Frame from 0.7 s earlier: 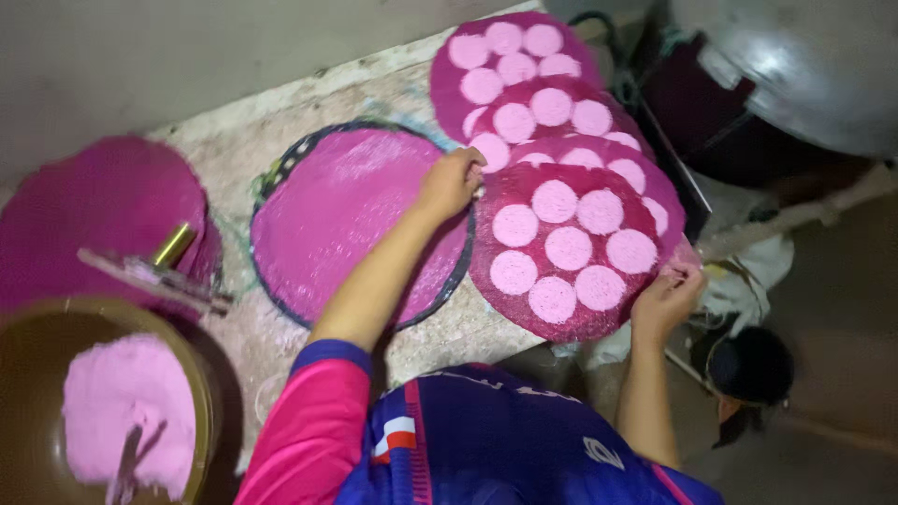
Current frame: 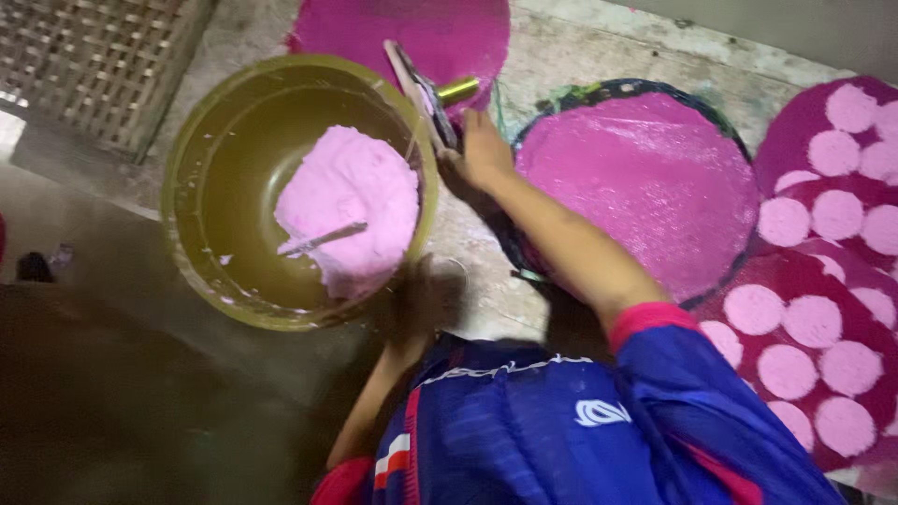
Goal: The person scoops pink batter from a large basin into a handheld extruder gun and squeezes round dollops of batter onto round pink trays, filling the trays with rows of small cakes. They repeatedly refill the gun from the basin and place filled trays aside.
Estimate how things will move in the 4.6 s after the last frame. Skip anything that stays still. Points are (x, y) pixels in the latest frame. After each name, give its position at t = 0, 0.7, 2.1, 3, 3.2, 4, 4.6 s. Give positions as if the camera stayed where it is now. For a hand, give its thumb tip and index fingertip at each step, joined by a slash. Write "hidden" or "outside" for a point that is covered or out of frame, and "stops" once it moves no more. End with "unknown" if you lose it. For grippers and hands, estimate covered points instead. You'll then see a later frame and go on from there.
wooden-handled batter extruder with brass barrel: (429, 98) (636, 136) (207, 259) (192, 242) (164, 235) (159, 232) (162, 181)
narrow batter spatula: (324, 238) (324, 238) hidden (237, 139) (239, 125) (231, 111) (338, 194)
thin white ring mold: (442, 285) (554, 240) hidden (292, 223) stops
left hand: (444, 290)/(440, 281) (551, 234)/(537, 184) (242, 272)/(259, 265) (238, 260)/(250, 249) (213, 255)/(231, 230) (207, 260)/(235, 246) (222, 182)/(201, 151)
right hand: (434, 146)/(460, 106) (654, 213)/(656, 199) (320, 184)/(317, 138) (346, 137)/(306, 110) (351, 151)/(321, 100) (383, 103)/(297, 76) (429, 202)/(407, 185)

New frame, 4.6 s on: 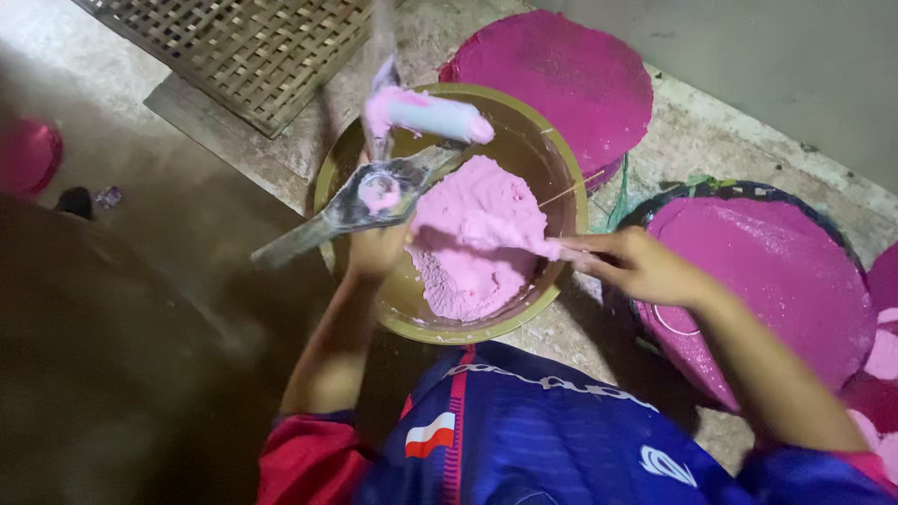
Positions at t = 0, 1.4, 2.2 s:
wooden-handled batter extruder with brass barrel: (380, 189) (423, 202) (414, 218)
narrow batter spatula: (508, 238) (477, 244) (519, 260)
left hand: (413, 201)/(401, 168) (450, 205)/(425, 161) (432, 228)/(425, 196)
right hand: (588, 269)/(564, 245) (531, 282)/(513, 249) (574, 282)/(550, 273)

